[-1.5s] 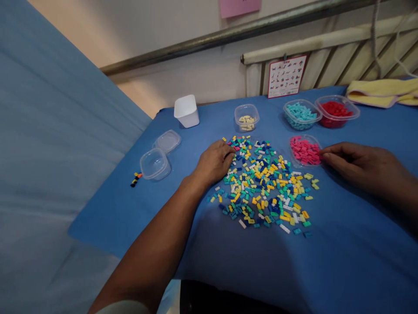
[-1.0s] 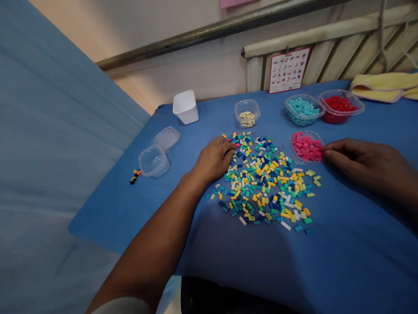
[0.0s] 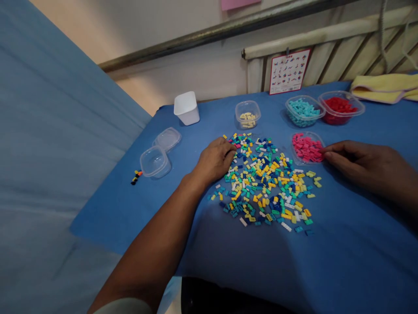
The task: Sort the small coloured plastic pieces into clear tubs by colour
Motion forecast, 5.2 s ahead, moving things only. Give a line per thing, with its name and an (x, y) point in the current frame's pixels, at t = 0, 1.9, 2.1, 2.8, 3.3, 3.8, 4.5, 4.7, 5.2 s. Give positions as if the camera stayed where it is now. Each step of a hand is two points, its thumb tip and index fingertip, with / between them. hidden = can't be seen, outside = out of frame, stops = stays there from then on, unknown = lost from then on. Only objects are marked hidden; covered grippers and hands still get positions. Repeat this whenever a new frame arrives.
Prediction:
left hand: (234, 151)/(237, 153) (236, 148)/(239, 147) (235, 147)/(239, 147) (240, 147)/(239, 147) (240, 149)/(238, 151) (250, 141)/(251, 141) (283, 121)/(282, 125) (241, 127)/(242, 130) (231, 149)/(234, 151)
right hand: (326, 156)/(322, 154) (324, 152)/(318, 153) (323, 152)/(316, 154) (323, 151)/(314, 152) (323, 151)/(315, 153) (323, 150)/(315, 153) (324, 150)/(317, 153) (324, 152)/(316, 155) (324, 156)/(320, 156)

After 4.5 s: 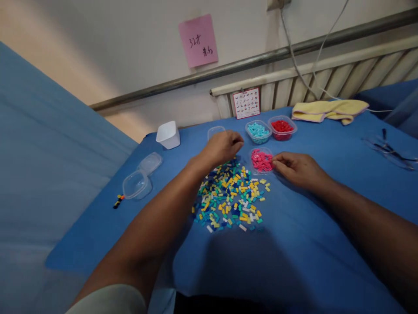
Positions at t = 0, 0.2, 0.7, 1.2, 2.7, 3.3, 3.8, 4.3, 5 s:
left hand: (240, 144)/(242, 147) (210, 151)/(212, 153) (207, 169)/(211, 171) (207, 165)/(210, 167) (222, 185)/(224, 172) (204, 159)/(203, 163) (204, 162)/(206, 163) (213, 155)/(214, 156) (226, 160)/(231, 159)

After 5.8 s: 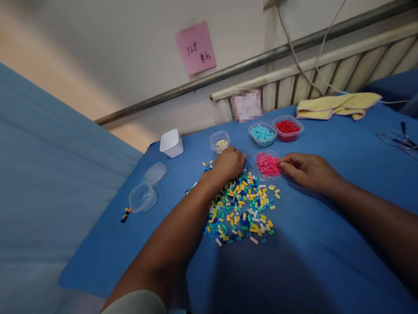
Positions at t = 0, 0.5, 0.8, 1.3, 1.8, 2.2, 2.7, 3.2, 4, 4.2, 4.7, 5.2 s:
clear tub of pink pieces: (268, 165) (268, 165) (268, 165) (268, 165) (268, 165) (261, 162) (243, 148) (240, 143) stops
pile of mixed coloured plastic pieces: (240, 205) (240, 205) (240, 205) (241, 205) (246, 204) (241, 207) (238, 208) (238, 208) (238, 208) (234, 211) (239, 213) (238, 198)
left hand: (245, 156)/(239, 160) (234, 167)/(230, 166) (234, 169)/(234, 166) (240, 185)/(239, 186) (244, 163)/(242, 161) (239, 187)/(235, 193) (201, 175)/(209, 172) (205, 174)/(208, 167) (193, 167)/(205, 165) (190, 168)/(202, 166) (222, 190)/(229, 179) (257, 233)/(255, 197)
right hand: (281, 166)/(280, 169) (280, 169)/(278, 167) (278, 175)/(277, 168) (281, 175)/(277, 175) (277, 173)/(275, 174) (275, 173)/(273, 173) (252, 154)/(253, 155) (248, 148)/(251, 146) (227, 167)/(225, 160) (203, 179)/(201, 168) (227, 211)/(217, 193) (263, 233)/(252, 201)

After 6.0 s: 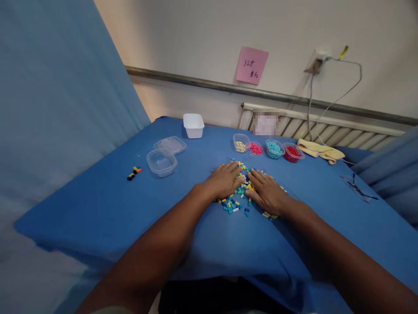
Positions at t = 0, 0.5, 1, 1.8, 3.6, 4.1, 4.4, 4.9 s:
empty clear plastic tub: (161, 162) (161, 162) (161, 162) (161, 162) (157, 152) (151, 169) (142, 162) (164, 164)
pile of mixed coloured plastic pieces: (244, 189) (247, 183) (251, 188) stops
left hand: (245, 180)/(242, 169) (261, 218)/(257, 190) (239, 185)/(238, 172) (238, 195)/(238, 176) (181, 164)/(178, 165) (146, 157)/(145, 153) (180, 168)/(179, 157) (166, 176)/(168, 177)
right hand: (243, 192)/(244, 176) (257, 223)/(253, 197) (275, 210)/(276, 186) (314, 200)/(313, 193) (313, 214)/(310, 207) unknown

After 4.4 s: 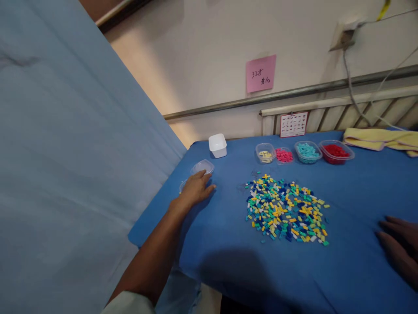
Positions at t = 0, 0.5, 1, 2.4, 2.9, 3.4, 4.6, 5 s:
empty clear plastic tub: (185, 186) (200, 185) (327, 172) (322, 172) stops
left hand: (212, 187)/(210, 175) (202, 196)/(204, 195) (331, 187)/(333, 187) (251, 166)/(253, 164) (252, 168)/(256, 167) (256, 171)/(260, 170) stops

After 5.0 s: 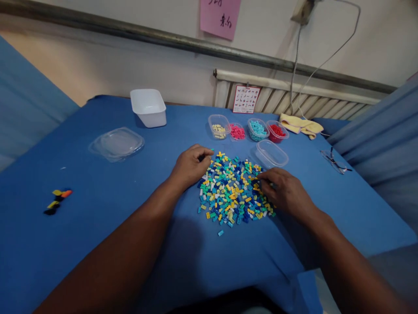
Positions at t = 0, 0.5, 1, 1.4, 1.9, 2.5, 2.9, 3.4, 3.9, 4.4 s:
small dark blue plastic pieces: hidden hidden hidden hidden (251, 184) (282, 157) (264, 155) stops
right hand: (261, 182)/(255, 180) (264, 185)/(258, 181) (260, 183)/(255, 181) (263, 183)/(257, 181) (255, 185)/(250, 182) (282, 160)/(278, 157) (283, 152)/(278, 147) (264, 172)/(258, 168) (257, 169)/(254, 170) (257, 169)/(255, 172)

